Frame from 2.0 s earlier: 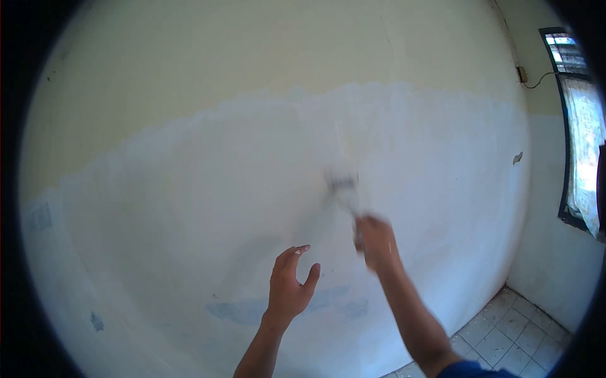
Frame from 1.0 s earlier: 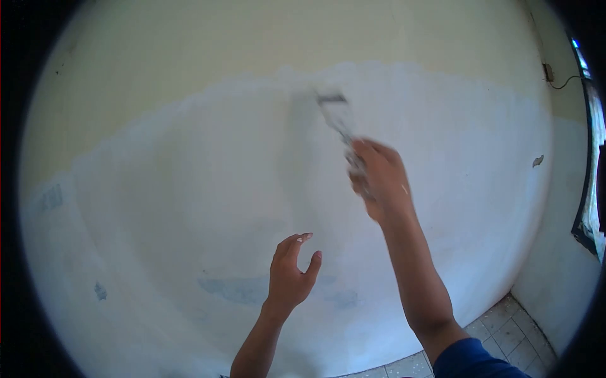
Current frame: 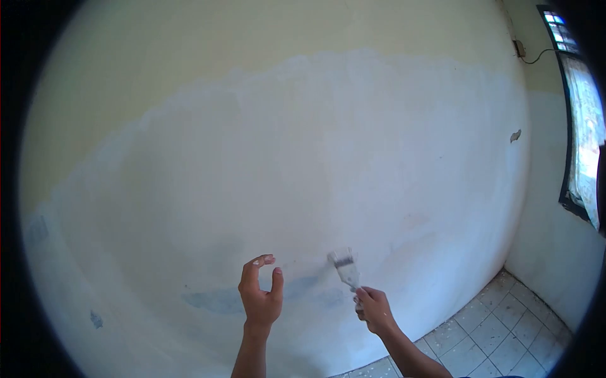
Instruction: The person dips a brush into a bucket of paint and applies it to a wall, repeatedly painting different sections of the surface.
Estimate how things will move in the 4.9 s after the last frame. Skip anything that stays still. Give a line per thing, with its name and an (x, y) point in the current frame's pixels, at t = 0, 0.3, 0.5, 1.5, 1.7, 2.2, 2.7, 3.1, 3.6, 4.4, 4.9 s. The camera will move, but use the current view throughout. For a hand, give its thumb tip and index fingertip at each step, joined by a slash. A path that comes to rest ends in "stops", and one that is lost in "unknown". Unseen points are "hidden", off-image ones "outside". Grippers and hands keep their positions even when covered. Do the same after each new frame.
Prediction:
paint-covered flat paintbrush: (347, 271) (341, 93) (345, 179) (371, 153) (350, 98) (344, 174) (362, 244) (320, 110) (333, 60) (369, 213) (370, 163)
left hand: (275, 270)/(269, 261) (301, 266)/(296, 257) (310, 270)/(304, 260) (305, 284)/(298, 277) (307, 292)/(300, 283) (312, 286)/(306, 277) (313, 291)/(307, 283) (311, 292)/(305, 284) (308, 288)/(302, 281) (326, 282)/(321, 274) (331, 282)/(325, 275)
right hand: (356, 283)/(353, 291) (355, 127)/(351, 142) (358, 206)/(353, 215) (392, 188)/(386, 193) (375, 132)/(370, 122) (372, 163)/(372, 166) (379, 231)/(374, 227) (352, 130)/(346, 127) (363, 82)/(363, 87) (395, 217)/(383, 208) (399, 179)/(397, 177)

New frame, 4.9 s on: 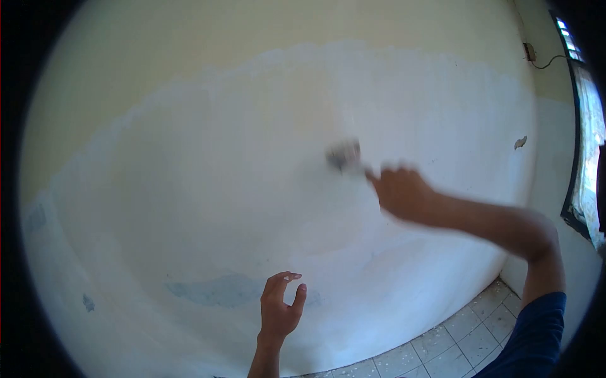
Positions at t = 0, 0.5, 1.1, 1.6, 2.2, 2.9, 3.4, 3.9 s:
paint-covered flat paintbrush: (353, 163) (294, 61) (230, 115) (228, 182) (282, 284) (276, 278) outside outside
left hand: (304, 286)/(299, 278) (284, 294)/(278, 285) (254, 303)/(249, 295) (246, 303)/(242, 296) (237, 313)/(232, 305) (253, 349)/(251, 343) outside outside
right hand: (384, 183)/(382, 180) (327, 95)/(329, 95) (261, 116)/(261, 118) (252, 177)/(254, 176) (299, 292)/(299, 283) (288, 307)/(287, 299) outside outside

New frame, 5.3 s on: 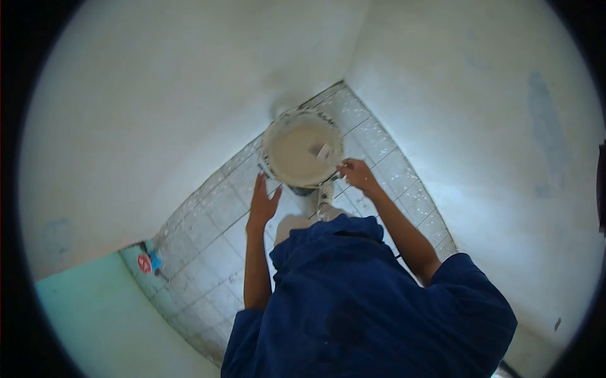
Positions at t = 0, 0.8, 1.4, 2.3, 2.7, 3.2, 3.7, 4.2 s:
paint-covered flat paintbrush: (325, 153) (303, 161) (313, 168) (323, 173) (360, 183) (492, 277) (538, 291) (560, 268)
left hand: (279, 190)/(263, 175) (277, 185)/(271, 164) (275, 189)/(272, 165) (274, 188)/(274, 167) (288, 194)/(289, 180) (450, 273)/(450, 263) (530, 297)/(523, 291) (559, 275)/(551, 270)
right hand: (338, 169)/(339, 168) (308, 163)/(312, 162) (317, 181)/(322, 180) (321, 187)/(326, 188) (359, 203)/(352, 203) (478, 290)/(474, 286) (523, 305)/(520, 299) (553, 273)/(559, 274)

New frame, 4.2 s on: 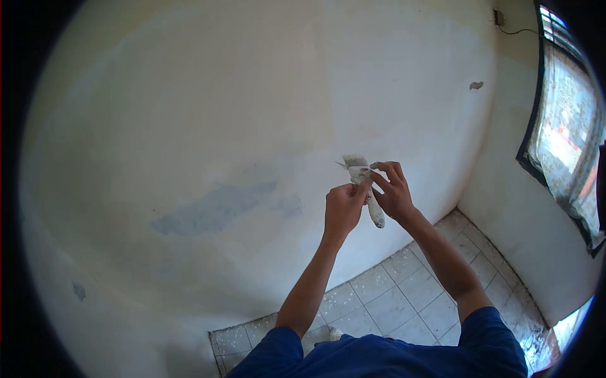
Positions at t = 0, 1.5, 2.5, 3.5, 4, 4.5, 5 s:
paint-covered flat paintbrush: (361, 177) (355, 45) (350, 98) outside outside (354, 33) (356, 89)
left hand: (366, 183)/(363, 198) (332, 113)/(328, 115) (329, 129)/(324, 129) (325, 132)/(319, 134) (337, 130)/(330, 132) (337, 136)/(330, 137) (343, 134)/(334, 136)
right hand: (371, 187)/(369, 176) (354, 52)/(353, 44) (352, 93)/(343, 90) (350, 5)/outside outside (353, 46)/(352, 34) (356, 91)/(352, 88)

